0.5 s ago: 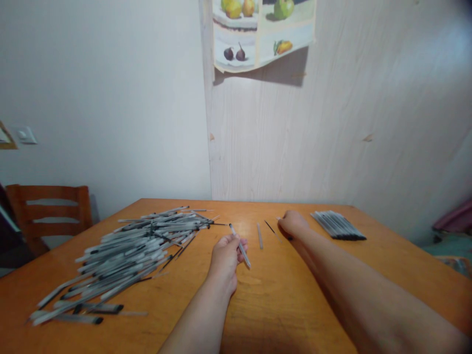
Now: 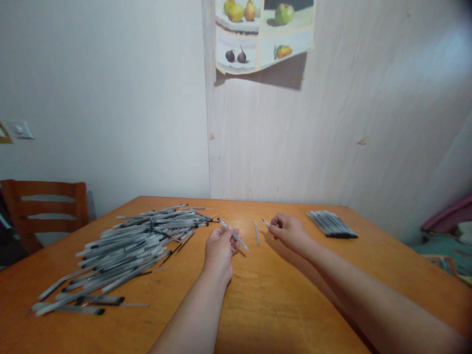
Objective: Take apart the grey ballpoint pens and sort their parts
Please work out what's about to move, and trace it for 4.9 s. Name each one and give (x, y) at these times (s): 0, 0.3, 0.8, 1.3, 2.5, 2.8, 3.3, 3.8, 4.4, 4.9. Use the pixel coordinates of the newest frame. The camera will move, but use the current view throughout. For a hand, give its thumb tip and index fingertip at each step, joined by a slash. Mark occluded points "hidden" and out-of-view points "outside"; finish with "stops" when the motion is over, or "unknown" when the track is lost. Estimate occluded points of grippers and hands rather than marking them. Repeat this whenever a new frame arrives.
grey ballpoint pen: (235, 235) (232, 231) (234, 233) (237, 233) (243, 235) (244, 235) (243, 234) (243, 232) (247, 233) (255, 236)
clear pen cap: (267, 224) (263, 249) (256, 248) (255, 246) (261, 245) (262, 244) (262, 243) (261, 242) (255, 252) hidden
left hand: (232, 227)/(231, 228) (230, 223)/(228, 226) (233, 223)/(231, 226) (233, 225)/(232, 227) (242, 227)/(240, 230) (243, 228)/(242, 230) (243, 229)/(242, 230) (243, 227)/(241, 228) (251, 227)/(246, 222) (259, 241)/(265, 234)
right hand: (271, 227)/(273, 230) (270, 253)/(270, 255) (263, 254)/(266, 258) (264, 255)/(266, 257) (264, 248)/(265, 253) (266, 247)/(266, 252) (266, 247)/(266, 252) (264, 245)/(265, 250) (268, 241)/(268, 246) (278, 231)/(274, 233)

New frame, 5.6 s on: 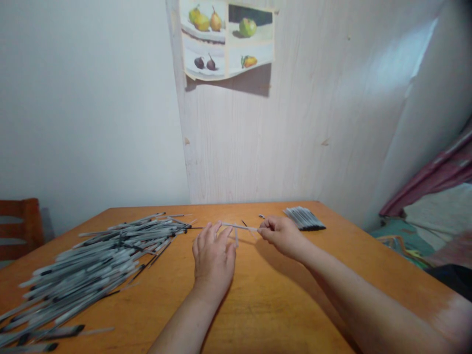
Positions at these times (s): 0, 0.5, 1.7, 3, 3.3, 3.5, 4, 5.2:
grey ballpoint pen: (242, 228) (303, 206) (310, 216) (311, 215) hidden hidden hidden hidden
left hand: (231, 244)/(232, 229) (229, 244)/(229, 234) (229, 246)/(228, 240) (228, 244)/(228, 240) (226, 244)/(225, 240) (225, 244)/(224, 240) (224, 245)/(225, 242) (227, 246)/(231, 246)
right hand: (261, 230)/(264, 236) (312, 214)/(311, 220) (316, 224)/(315, 228) (321, 222)/(319, 227) (311, 219)/(311, 221) (297, 217)/(296, 221) (247, 241)/(251, 245) (253, 226)/(254, 228)

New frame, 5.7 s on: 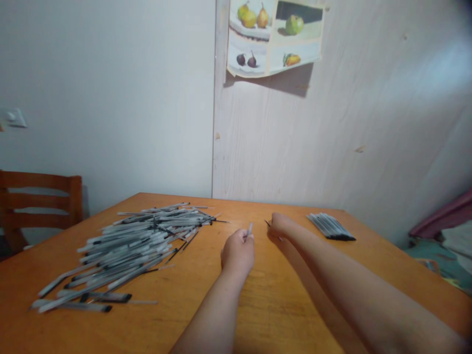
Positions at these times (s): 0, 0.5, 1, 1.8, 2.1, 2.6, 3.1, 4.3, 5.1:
translucent grey pen barrel: (249, 232) (250, 237) (250, 243) (254, 241) (261, 247) (263, 252) (264, 256) (260, 253) (260, 251)
thin black ink refill: (268, 223) (262, 227) (255, 231) (269, 215) (284, 211) (282, 220) (283, 221) (269, 230) hidden
right hand: (273, 235)/(272, 227) (270, 241)/(270, 237) (258, 246)/(257, 240) (284, 208)/(285, 210) (298, 199)/(302, 199) (294, 202)/(296, 201) (290, 205)/(293, 200) (269, 223)/(270, 235) (294, 226)/(292, 228)

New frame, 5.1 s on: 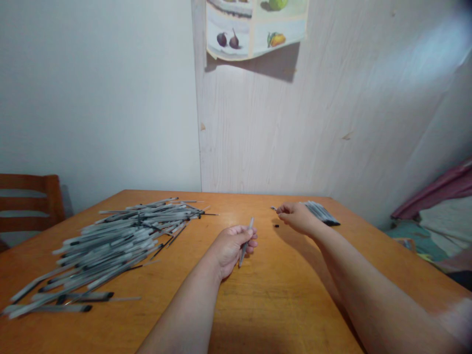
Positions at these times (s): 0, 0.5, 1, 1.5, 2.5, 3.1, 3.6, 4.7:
translucent grey pen barrel: (246, 242) (246, 243) (246, 243) (250, 245) (250, 244) (250, 245) (254, 238) (254, 235)
small black end plug: (277, 226) (275, 225) (272, 223) (264, 220) (261, 221) stops
left hand: (254, 232)/(256, 234) (255, 234)/(257, 235) (257, 234)/(257, 237) (262, 238)/(261, 241) stops
right hand: (280, 216)/(279, 218) (278, 228)/(274, 229) (274, 225)/(274, 225) (268, 221)/(264, 218) (265, 226)/(261, 221) (261, 223)/(263, 227) (256, 218)/(270, 228) (258, 212)/(268, 228)

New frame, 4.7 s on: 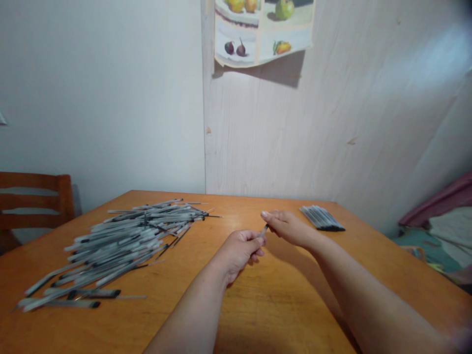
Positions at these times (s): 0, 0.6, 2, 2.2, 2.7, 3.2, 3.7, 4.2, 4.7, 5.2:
translucent grey pen barrel: (258, 238) (259, 239) (259, 237) (258, 236) (260, 239) (257, 240) (240, 235) stops
small black end plug: (266, 226) (266, 228) (266, 226) (265, 224) (266, 228) (264, 226) (240, 213) (234, 215) (235, 216) (231, 213)
clear pen cap with black clip: (278, 211) (278, 211) (278, 211) (278, 211) (278, 211) (278, 211) (278, 211) (278, 211) (277, 219) (277, 227)
left hand: (268, 241)/(265, 244) (268, 241)/(265, 245) (264, 238)/(266, 243) (263, 237)/(266, 241) (264, 238)/(268, 248) (265, 239)/(264, 244) (244, 225)/(246, 228) (239, 226)/(240, 228) (239, 227)/(241, 228) (238, 226)/(239, 224)
right hand: (263, 215)/(273, 232) (261, 222)/(274, 234) (264, 218)/(274, 231) (267, 217)/(274, 232) (266, 222)/(275, 235) (262, 221)/(273, 231) (288, 202)/(290, 211) (284, 212)/(282, 215) (277, 215)/(277, 215) (277, 216)/(275, 216)

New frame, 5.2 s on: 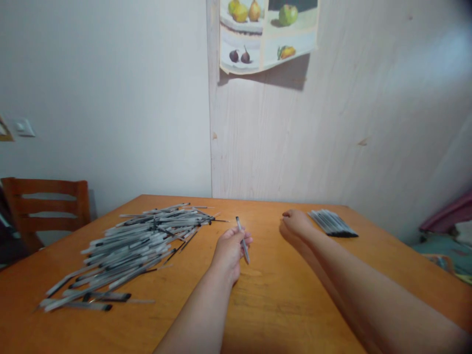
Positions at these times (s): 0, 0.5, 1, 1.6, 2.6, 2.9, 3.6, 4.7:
translucent grey pen barrel: (243, 241) (244, 230) (246, 227) (254, 230) (263, 232) (264, 231) stops
small black end plug: (237, 218) (228, 216) (228, 218) (236, 220) (245, 220) (247, 219) stops
clear pen cap with black clip: (284, 232) (284, 243) (284, 246) (283, 246) (283, 245) (284, 244) stops
left hand: (245, 232)/(245, 229) (245, 226)/(243, 228) (246, 222)/(245, 224) (253, 225)/(252, 228) (263, 227)/(260, 231) (266, 227)/(263, 232) (271, 225)/(266, 230) (270, 227)/(267, 230)
right hand: (285, 221)/(282, 221) (286, 242)/(287, 243) (285, 245)/(284, 247) (287, 245)/(286, 250) (286, 246)/(285, 250) (287, 246)/(287, 250) stops

